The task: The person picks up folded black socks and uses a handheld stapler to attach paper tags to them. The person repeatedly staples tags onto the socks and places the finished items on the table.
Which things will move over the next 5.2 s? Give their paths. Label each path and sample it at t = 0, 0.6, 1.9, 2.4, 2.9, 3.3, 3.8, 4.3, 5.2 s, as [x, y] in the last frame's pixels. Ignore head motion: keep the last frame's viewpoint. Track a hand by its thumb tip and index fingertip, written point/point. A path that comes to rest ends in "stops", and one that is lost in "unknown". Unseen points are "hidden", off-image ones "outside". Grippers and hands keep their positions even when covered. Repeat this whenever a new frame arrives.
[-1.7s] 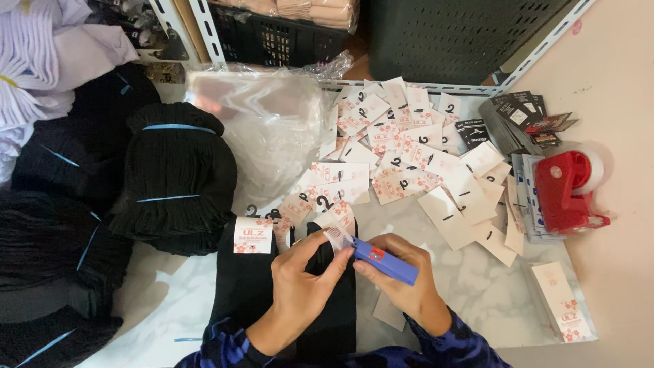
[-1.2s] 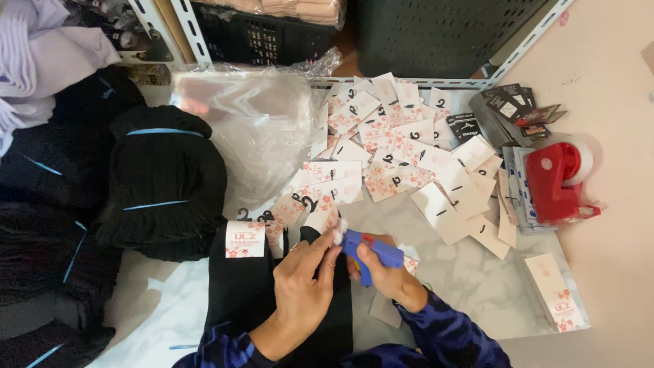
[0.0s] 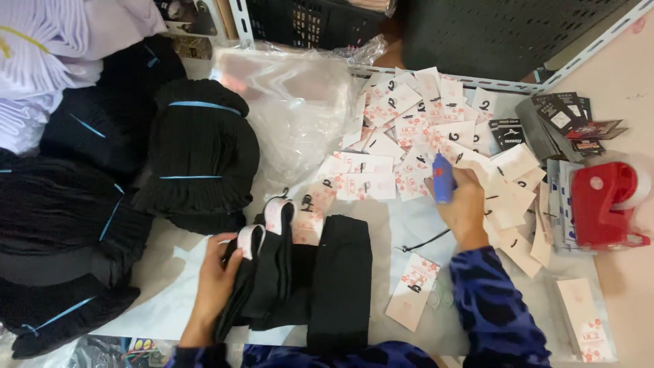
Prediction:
blue tagging gun: [442, 179] [440, 182] [452, 245] [417, 236] [389, 258] [384, 257] [383, 250] [383, 248] [434, 287]
folded black sock pair: [339, 281] [339, 281] [361, 273] [353, 276] [337, 271] [335, 271] [342, 272] [350, 279] [248, 270]
floral paper tag with hook: hidden [459, 162] [401, 238] [375, 245] [344, 208] [338, 206] [354, 200] [345, 208] [251, 230]
left hand: [239, 251]/[236, 237] [207, 217]/[192, 221] [352, 259]/[361, 234] [359, 265]/[355, 238] [331, 229]/[328, 217] [326, 230]/[314, 209] [342, 250]/[329, 215] [350, 245]/[357, 223] [239, 235]/[228, 218]
right hand: [428, 183]/[442, 174] [437, 192]/[444, 179] [407, 235]/[409, 226] [376, 255]/[395, 217] [364, 256]/[378, 255] [358, 255]/[378, 263] [357, 245]/[375, 259] [370, 231]/[363, 264] [423, 290]/[428, 280]

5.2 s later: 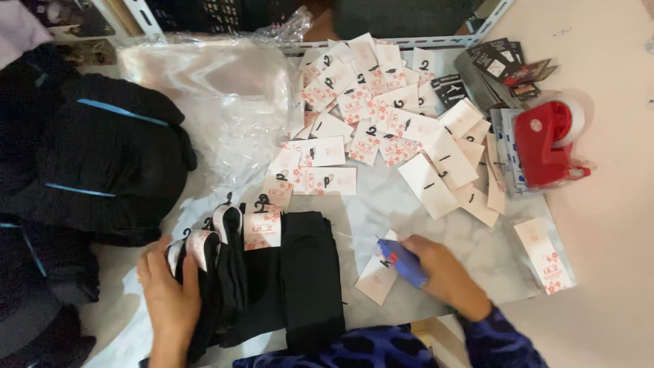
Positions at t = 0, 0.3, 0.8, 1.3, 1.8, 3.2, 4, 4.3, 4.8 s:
blue tagging gun: [402, 262] [393, 248] [420, 232] [418, 222] [361, 248] [343, 257] [355, 259] [351, 263] [352, 257]
folded black sock pair: [207, 291] [191, 303] stops
folded black sock pair: [312, 278] [312, 278] [312, 278] [316, 278] [316, 293] [306, 283] [319, 296] [318, 290] [315, 290]
floral paper tag with hook: [380, 272] [373, 255] [389, 231] [386, 227] [325, 241] [304, 217] [308, 226] stops
left hand: [188, 258]/[171, 242] [300, 266]/[274, 242] [308, 261]/[300, 242] [317, 275]/[306, 264] [319, 273]/[332, 229] [296, 243]/[290, 229] [321, 257]/[321, 235] [317, 256]/[315, 238] [319, 252]/[316, 244]
right hand: [392, 267]/[395, 256] [391, 252]/[380, 231] [392, 233]/[395, 227] [381, 221]/[386, 221] [326, 246]/[328, 227] [317, 257]/[338, 259] [338, 243]/[340, 281] [328, 274]/[336, 253] [326, 260]/[346, 263]

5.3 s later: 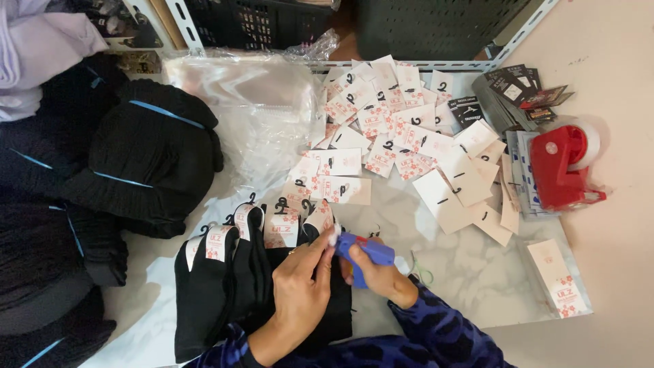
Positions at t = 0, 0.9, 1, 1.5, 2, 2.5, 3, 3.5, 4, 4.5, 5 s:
blue tagging gun: [362, 252] [344, 188] [336, 188] [387, 183] [405, 187] [413, 230] [386, 240] [364, 263] [353, 254] [362, 257] [357, 264]
folded black sock pair: [325, 286] [227, 284] [220, 283] stops
folded black sock pair: hidden [322, 279] [322, 279] [322, 279] [322, 279] [332, 271] [329, 280] [309, 276] [310, 279] [305, 272] [302, 272]
floral paper tag with hook: [320, 219] [218, 234] [212, 232] [200, 249] stops
floral paper tag with hook: [341, 190] [323, 187] [320, 186] [367, 189] [370, 197] [369, 225] [348, 254] [307, 218] [315, 212] [325, 211] [327, 214]
left hand: [329, 251]/[329, 229] [212, 243]/[184, 223] [232, 248]/[228, 260] [312, 263]/[316, 254] [319, 264]/[312, 251] [317, 271]/[330, 230] [335, 272]/[332, 238] [301, 237]/[299, 231] [308, 240]/[308, 240] [307, 236]/[301, 232] [301, 248]/[295, 232]
right hand: [350, 246]/[346, 276] [341, 199]/[347, 186] [351, 202]/[344, 189] [373, 187]/[373, 182] [378, 193]/[380, 183] [370, 222]/[369, 214] [350, 254]/[364, 224] [338, 265]/[354, 257] [326, 254]/[350, 260] [331, 254]/[326, 260] [328, 259]/[335, 259]

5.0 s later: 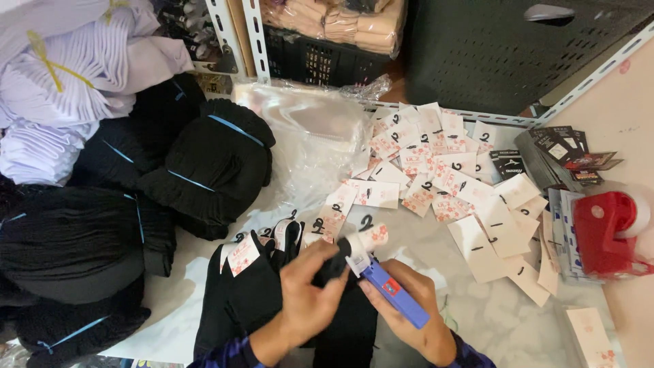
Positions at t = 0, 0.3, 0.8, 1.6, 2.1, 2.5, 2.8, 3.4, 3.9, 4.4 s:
blue tagging gun: [393, 292] [389, 290] [390, 290] [383, 280] [450, 265] [379, 205] [367, 206] [450, 213] [454, 227] [420, 277]
folded black sock pair: [339, 291] [334, 289] [343, 297] [356, 310] [299, 281] [257, 278] stops
folded black sock pair: hidden hidden hidden hidden [357, 303] [357, 303] [357, 303] [360, 302] [363, 298] [380, 301]
floral paper tag with hook: [370, 239] [363, 235] [363, 240] [353, 240] [281, 227] [259, 236] stops
floral paper tag with hook: [371, 194] [371, 194] [371, 194] [371, 194] [371, 194] [367, 191] [364, 190] [422, 200] [420, 229] [386, 265]
left hand: [343, 267]/[340, 251] [344, 254]/[340, 243] [345, 273]/[339, 261] [362, 276]/[362, 249] [274, 248]/[262, 224] [276, 257]/[263, 246] [348, 293]/[334, 268] [352, 304]/[351, 286] [347, 299]/[348, 285] [371, 283]/[374, 252]
right hand: [366, 283]/[372, 284] [361, 282]/[367, 280] [361, 283]/[364, 282] [377, 263]/[370, 304] [423, 269]/[411, 278] [372, 205]/[374, 193] [373, 217]/[371, 194] [425, 214]/[426, 209] [424, 225]/[426, 218] [381, 272]/[379, 251]

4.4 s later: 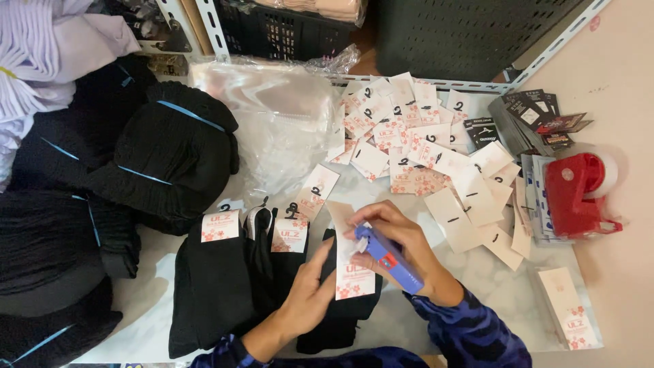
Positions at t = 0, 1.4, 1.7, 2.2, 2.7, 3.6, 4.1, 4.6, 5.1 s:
blue tagging gun: [389, 259] [357, 262] [362, 268] [371, 277] [364, 266] [420, 179] [398, 174] [433, 191] [423, 201]
folded black sock pair: [342, 291] [320, 285] [320, 287] [326, 289] [327, 294] [227, 282] [222, 275] stops
floral paper tag with hook: [350, 251] [328, 222] [320, 225] [326, 232] [323, 229] [218, 228] stops
floral paper tag with hook: hidden [410, 179] [410, 179] [410, 179] [410, 179] [401, 175] [398, 181] [406, 192] [394, 210]
left hand: [344, 267]/[346, 236] [317, 247]/[318, 232] [327, 245]/[328, 240] [341, 261]/[335, 244] [335, 257]/[334, 234] [214, 240]/[187, 210] [334, 274]/[319, 240] [336, 276]/[329, 266] [332, 288]/[342, 272]
right hand: [349, 257]/[346, 235] [332, 259]/[346, 265] [335, 267]/[347, 267] [342, 275]/[351, 275] [354, 247]/[347, 280] [405, 180]/[407, 171] [398, 191]/[400, 155] [410, 193]/[410, 192] [399, 206]/[400, 202]

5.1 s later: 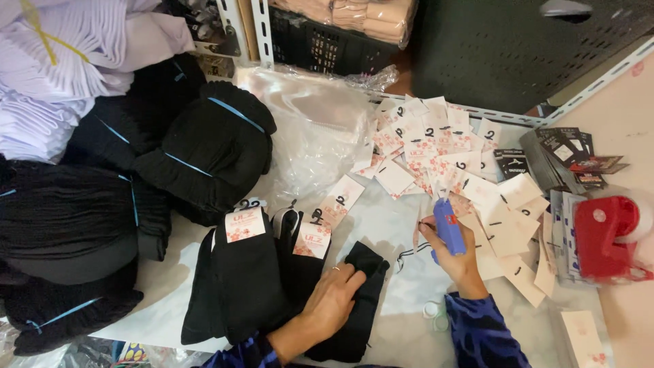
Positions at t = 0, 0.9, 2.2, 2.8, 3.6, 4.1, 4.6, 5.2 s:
blue tagging gun: [449, 226] [467, 258] [387, 286] [389, 278] [385, 284] [410, 286] [427, 277] [412, 280]
folded black sock pair: [356, 298] [364, 292] [344, 280] [364, 278] [362, 299] [353, 280] [362, 287] [363, 288]
floral paper tag with hook: [419, 230] [418, 255] [342, 234] [365, 231] [356, 243] [343, 233] [350, 237] [355, 242]
left hand: [346, 300]/[359, 286] [367, 284]/[360, 260] [336, 252]/[330, 241] [355, 273]/[343, 227] [357, 271]/[364, 246] [334, 250]/[310, 221] [338, 254]/[352, 254] [340, 263]/[355, 258]
right hand: [424, 227]/[425, 224] [425, 246]/[425, 237] [362, 283]/[379, 285] [365, 272]/[379, 280] [372, 266]/[369, 295] [390, 293]/[379, 287] [418, 277]/[407, 261] [427, 277]/[382, 259]

